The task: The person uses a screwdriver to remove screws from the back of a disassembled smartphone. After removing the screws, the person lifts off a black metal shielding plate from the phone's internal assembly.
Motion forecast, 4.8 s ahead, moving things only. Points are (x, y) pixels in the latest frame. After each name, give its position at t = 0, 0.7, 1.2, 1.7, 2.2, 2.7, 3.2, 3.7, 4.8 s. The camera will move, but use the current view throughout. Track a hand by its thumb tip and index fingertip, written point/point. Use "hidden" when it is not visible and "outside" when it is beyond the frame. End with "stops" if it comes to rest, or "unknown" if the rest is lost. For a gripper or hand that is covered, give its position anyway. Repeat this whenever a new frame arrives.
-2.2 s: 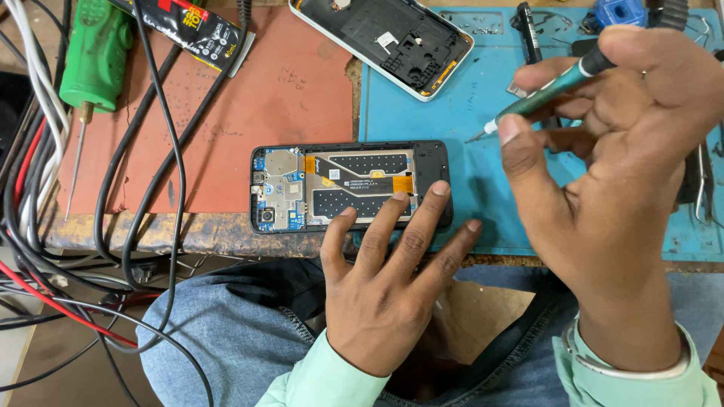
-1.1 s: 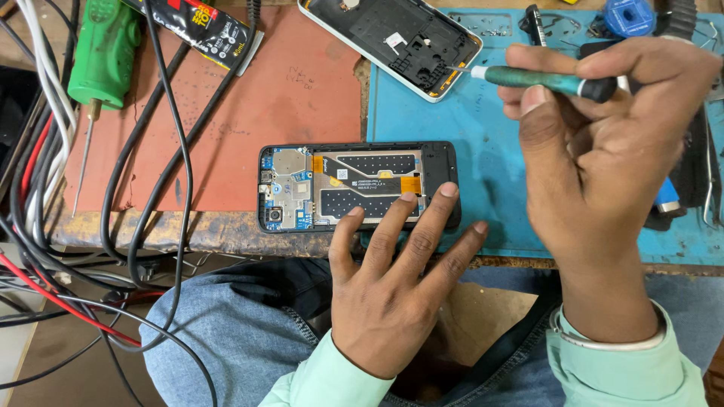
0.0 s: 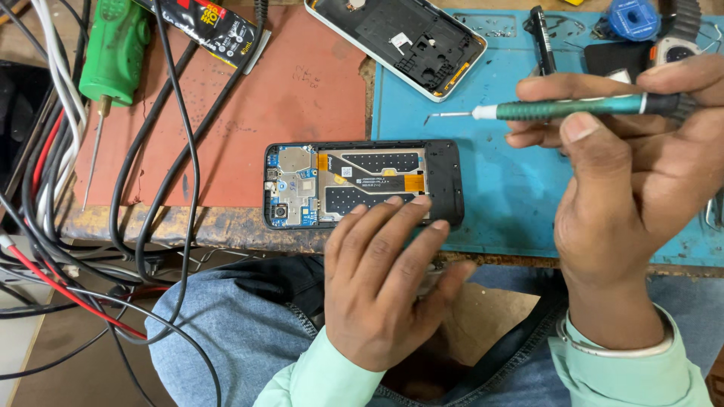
green precision screwdriver: (566, 109) (522, 168) (525, 169) (522, 168) (518, 158) stops
left hand: (465, 263)/(439, 221) (406, 195)/(385, 183) (398, 199)/(390, 192) (398, 201)/(390, 194) (400, 201)/(391, 197) (403, 203)/(392, 206) (404, 203)/(392, 205) (407, 207)/(393, 207) (410, 213)/(397, 207)
right hand: (582, 118)/(635, 93) (558, 165)/(590, 139) (555, 160)/(593, 122) (551, 160)/(591, 120) (528, 169)/(600, 109) (516, 162)/(542, 122) (520, 164)/(530, 133) (520, 166)/(521, 147) (525, 167)/(597, 96)

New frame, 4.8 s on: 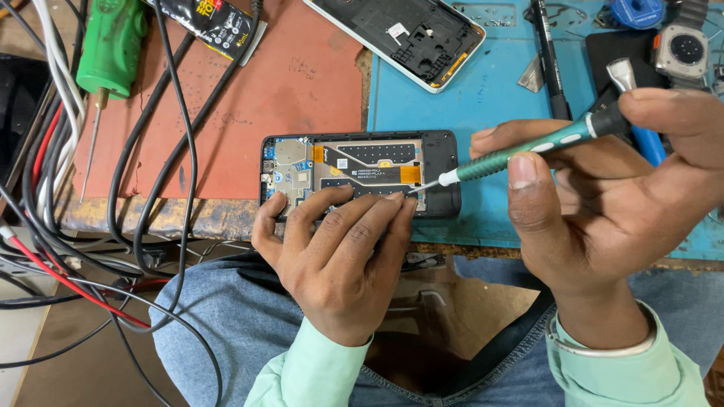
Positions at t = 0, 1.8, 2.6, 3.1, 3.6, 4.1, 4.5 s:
green precision screwdriver: (520, 153) (557, 137) (522, 113) (510, 130) (519, 112) (522, 113) (497, 127)
left hand: (408, 206)/(395, 199) (442, 234)/(430, 230) (443, 237)/(428, 234) (441, 238)/(430, 231) (427, 233)/(408, 237) (432, 232)/(423, 224) (430, 232)/(422, 224)
right hand: (524, 159)/(598, 86) (547, 145)/(644, 70) (508, 150)/(612, 36) (488, 158)/(573, 74) (489, 165)/(595, 84) (483, 154)/(590, 63) (466, 153)/(572, 67)

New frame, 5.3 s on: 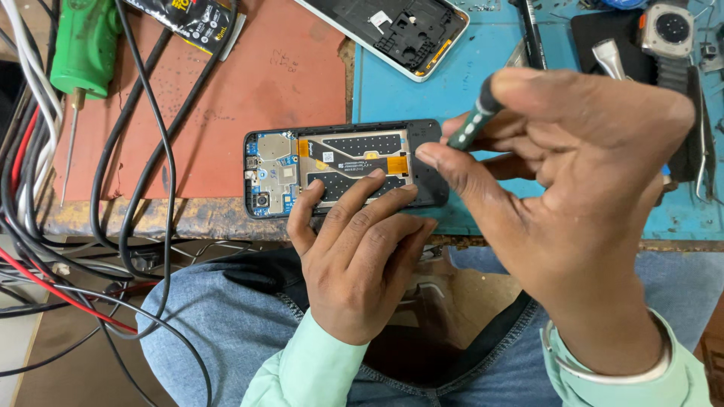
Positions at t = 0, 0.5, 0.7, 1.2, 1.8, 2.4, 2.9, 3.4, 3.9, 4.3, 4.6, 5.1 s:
green precision screwdriver: (472, 127) (493, 117) (488, 126) (469, 139) (513, 108) (520, 136) (499, 146) (517, 148) (517, 144) (519, 148) (517, 148) (549, 150)
left hand: (428, 226)/(413, 220) (429, 227)/(414, 220) (428, 224)/(414, 220) (425, 223)/(411, 220) (423, 224)/(409, 216) (420, 222)/(402, 210) (417, 223)/(402, 210) (414, 225)/(395, 219) (418, 228)/(402, 219) (417, 229)/(404, 216) (418, 230)/(408, 213) (427, 232)/(400, 229)
right hand: (452, 159)/(508, 83) (462, 155)/(553, 66) (472, 167)/(541, 69) (463, 172)/(531, 75) (465, 158)/(529, 84) (468, 190)/(607, 52) (444, 197)/(573, 75) (450, 193)/(515, 122) (463, 193)/(602, 74) (462, 198)/(612, 85) (456, 191)/(587, 70) (466, 183)/(484, 164)

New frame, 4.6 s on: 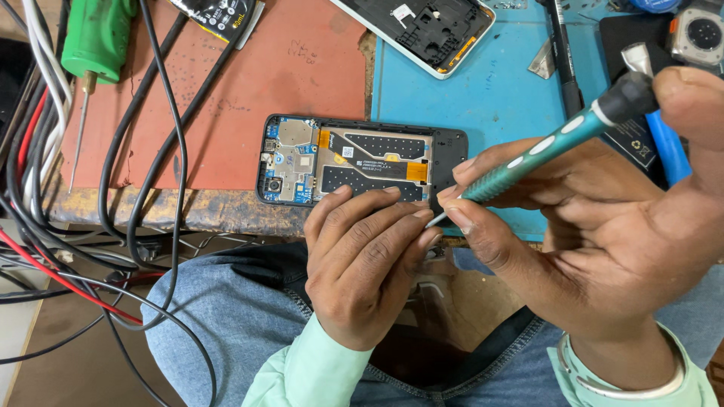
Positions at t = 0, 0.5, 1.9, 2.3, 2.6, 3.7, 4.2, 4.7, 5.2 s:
green precision screwdriver: (543, 151) (577, 155) (532, 169) (534, 171) (531, 169) (546, 136) (534, 141) (497, 142) (505, 126)
left hand: (431, 231)/(422, 214) (439, 233)/(413, 229) (436, 235)/(415, 227) (437, 235)/(415, 224) (446, 236)/(414, 214) (459, 238)/(430, 209) (459, 238)/(430, 210) (472, 246)/(441, 206) (472, 248)/(438, 209)
right hand: (474, 193)/(625, 73) (486, 185)/(506, 166) (462, 212)/(636, 101) (467, 207)/(625, 105) (467, 213)/(626, 110) (498, 171)/(655, 95) (484, 166)/(603, 86) (465, 161)/(527, 94) (461, 162)/(532, 68)

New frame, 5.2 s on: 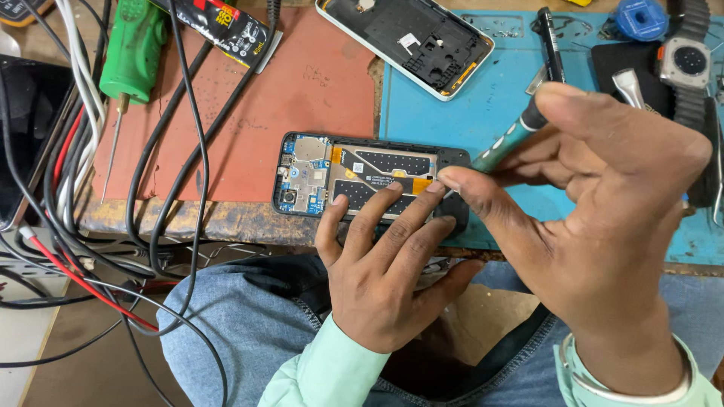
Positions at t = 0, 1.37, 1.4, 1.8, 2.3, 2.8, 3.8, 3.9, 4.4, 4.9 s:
green precision screwdriver: (503, 145) (484, 154) (489, 155) (487, 152) (478, 150) (463, 164) (481, 189) (488, 188) (536, 128) (530, 141)
left hand: (475, 260)/(442, 222) (474, 263)/(444, 223) (473, 263)/(443, 224) (472, 260)/(443, 223) (472, 261)/(442, 224) (464, 256)/(440, 218) (400, 241)/(376, 258) (399, 242)/(375, 260) (402, 244)/(379, 255) (403, 246)/(382, 256)
right hand: (463, 177)/(527, 93) (462, 182)/(521, 90) (462, 180)/(532, 89) (453, 186)/(541, 97) (461, 180)/(539, 88) (448, 197)/(516, 130) (433, 250)/(477, 113) (439, 245)/(489, 105) (528, 154)/(540, 88) (518, 155)/(533, 93)

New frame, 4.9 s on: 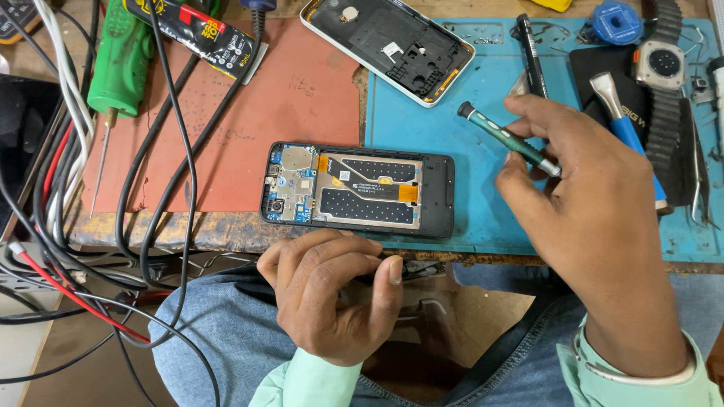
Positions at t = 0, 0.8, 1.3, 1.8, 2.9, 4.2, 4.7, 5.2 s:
green precision screwdriver: (515, 144) (652, 98) (683, 73) outside hidden (497, 118) (486, 116) (464, 129)
opened smartphone with exposed internals: (358, 190) (359, 190) (448, 199) (451, 199) (438, 203) stops
black shielding plate: (424, 66) (424, 66) (424, 66) (425, 63) outside (378, 183) (364, 181) (377, 185)
left hand: (393, 251)/(372, 261) (364, 215)/(256, 180) (411, 240)/(340, 181) (419, 230)/(357, 178) (418, 228)/(361, 180) (352, 219)/(350, 221) (344, 223)/(344, 221) (353, 228)/(348, 227)
right hand: (504, 158)/(515, 97) (573, 172)/(633, 142) (581, 123)/(644, 105) (441, 60)/(417, 8) outside (425, 183)/(467, 150) (400, 196)/(452, 143) (397, 199)/(442, 163)

